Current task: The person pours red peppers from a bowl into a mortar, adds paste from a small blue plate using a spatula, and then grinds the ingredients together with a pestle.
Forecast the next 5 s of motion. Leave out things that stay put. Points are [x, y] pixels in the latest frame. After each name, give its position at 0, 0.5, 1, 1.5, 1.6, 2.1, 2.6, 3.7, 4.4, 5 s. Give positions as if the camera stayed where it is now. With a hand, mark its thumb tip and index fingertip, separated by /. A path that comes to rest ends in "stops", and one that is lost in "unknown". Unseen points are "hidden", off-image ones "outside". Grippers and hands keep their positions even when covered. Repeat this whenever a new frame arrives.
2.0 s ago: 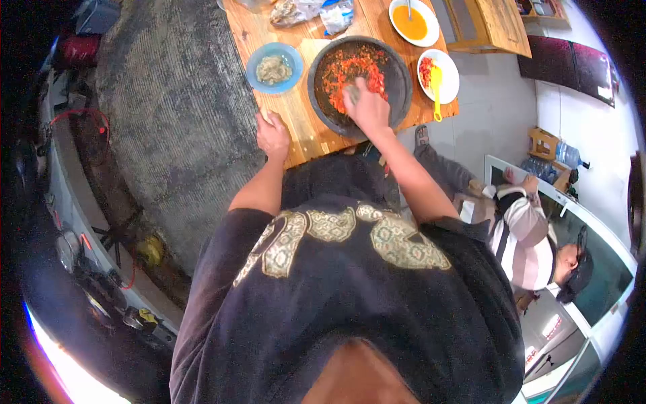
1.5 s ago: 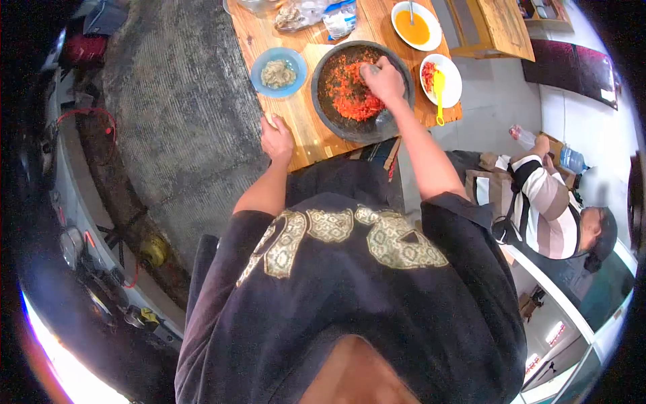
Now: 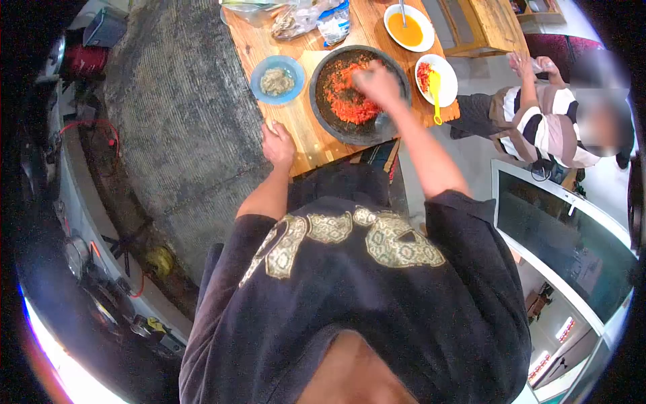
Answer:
gray stone pestle: [360, 78] [372, 71] [358, 79] [353, 88] [359, 85] [352, 75] [356, 68] [367, 81] [390, 82] [376, 70]
right hand: [358, 71]/[368, 71] [365, 71]/[377, 66] [350, 78]/[361, 70] [346, 87]/[355, 77] [353, 82]/[362, 73] [345, 72]/[354, 62] [353, 63]/[361, 59] [359, 72]/[366, 84] [390, 72]/[393, 81] [372, 60]/[378, 74]

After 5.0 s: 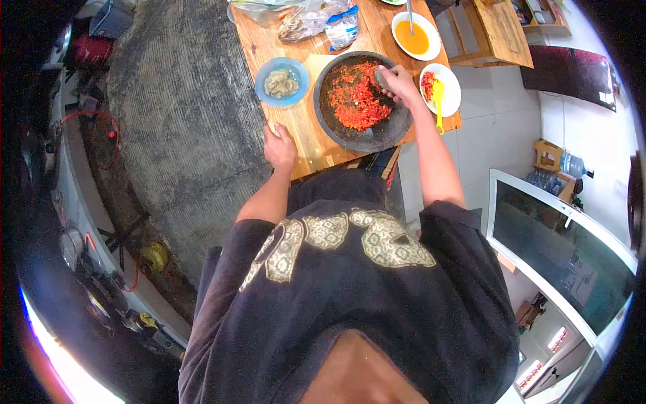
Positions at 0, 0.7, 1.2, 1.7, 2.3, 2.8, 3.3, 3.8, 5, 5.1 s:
gray stone pestle: [382, 78] [358, 90] [364, 77] [354, 98] [361, 98] [364, 85] [362, 67] [352, 93] stops
right hand: [379, 67]/[383, 81] [351, 92]/[365, 80] [359, 74]/[371, 71] [348, 102]/[362, 97] [355, 94]/[368, 95] [357, 84]/[372, 76] [358, 63]/[367, 62] [343, 92]/[357, 82] stops

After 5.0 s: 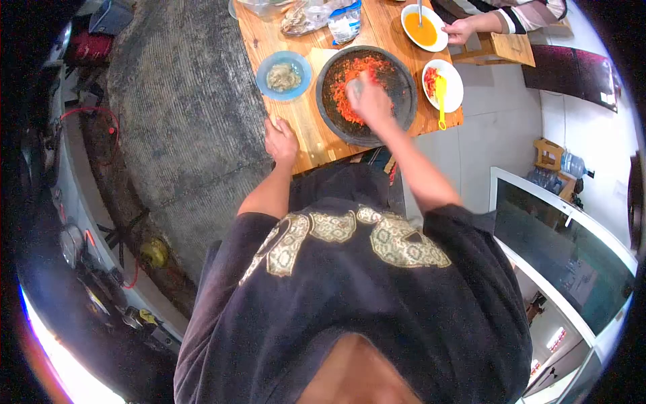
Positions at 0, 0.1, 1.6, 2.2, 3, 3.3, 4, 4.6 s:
gray stone pestle: [354, 88] [355, 86] [382, 70] [369, 63] [380, 75] [365, 95] [358, 95] [369, 78]
right hand: [348, 88]/[361, 79] [350, 89]/[363, 78] [378, 60]/[391, 69] [365, 57]/[378, 63] [374, 69]/[387, 73] [360, 97]/[373, 83] [349, 97]/[363, 87] [367, 71]/[376, 75]

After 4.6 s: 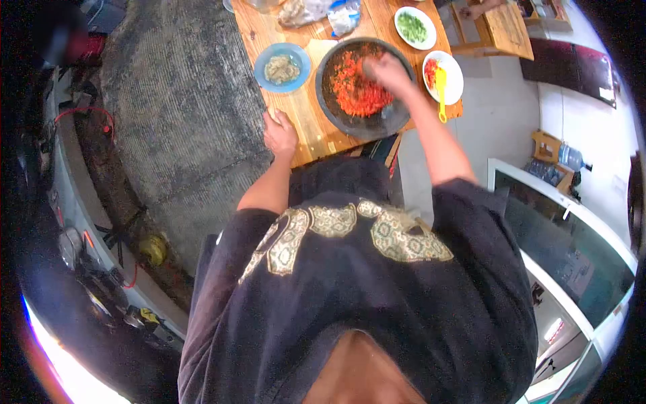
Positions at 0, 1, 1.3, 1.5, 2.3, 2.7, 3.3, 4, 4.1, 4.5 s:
gray stone pestle: [369, 70] [359, 82] [361, 85] [381, 64] [357, 64] [351, 80] [356, 73] [346, 88] [355, 77] [360, 66]
right hand: [367, 63]/[377, 67] [352, 81]/[366, 72] [364, 74]/[375, 66] [372, 58]/[382, 70] [353, 58]/[366, 62] [344, 82]/[357, 73] [350, 70]/[362, 63] [341, 89]/[354, 79] [349, 78]/[363, 68] [356, 62]/[368, 56]

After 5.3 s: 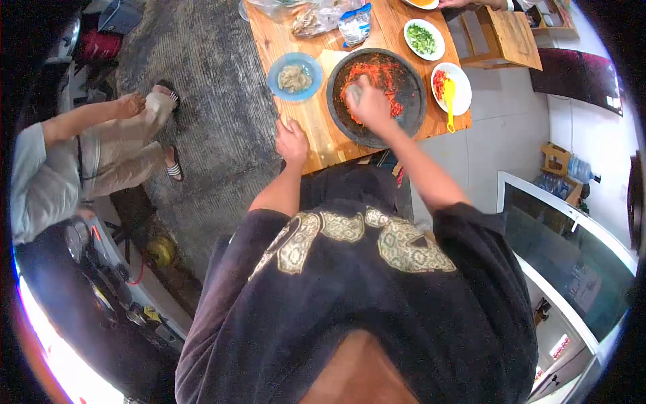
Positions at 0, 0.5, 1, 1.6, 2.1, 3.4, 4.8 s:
gray stone pestle: [354, 93] [370, 77] [352, 102] [395, 78] [381, 71] [374, 66] [376, 78]
right hand: [347, 93]/[359, 81] [364, 73]/[378, 70] [346, 102]/[360, 96] [392, 70]/[402, 80] [379, 59]/[385, 72] [368, 63]/[383, 65] [370, 75]/[384, 72]

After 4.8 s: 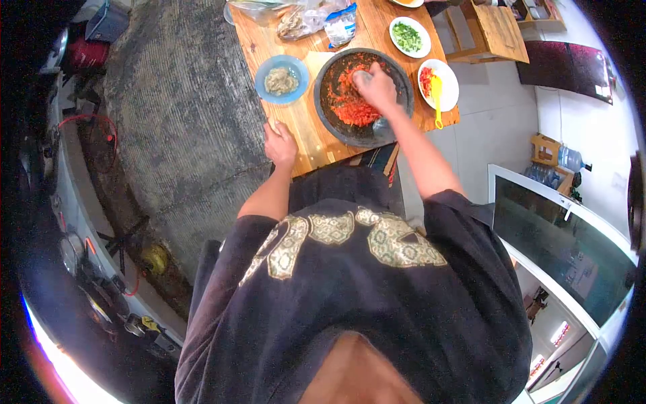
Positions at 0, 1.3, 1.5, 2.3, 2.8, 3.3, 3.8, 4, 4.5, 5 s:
gray stone pestle: [362, 78] [357, 86] [349, 98] [354, 91] [363, 66] [348, 92] [359, 68] [352, 76] [348, 79] [347, 88]
right hand: [357, 75]/[370, 71] [351, 86]/[365, 78] [343, 96]/[356, 89] [351, 92]/[362, 84] [356, 66]/[369, 61] [343, 95]/[355, 85] [354, 65]/[368, 62] [344, 75]/[359, 68] [346, 68]/[359, 67] [341, 87]/[355, 80]

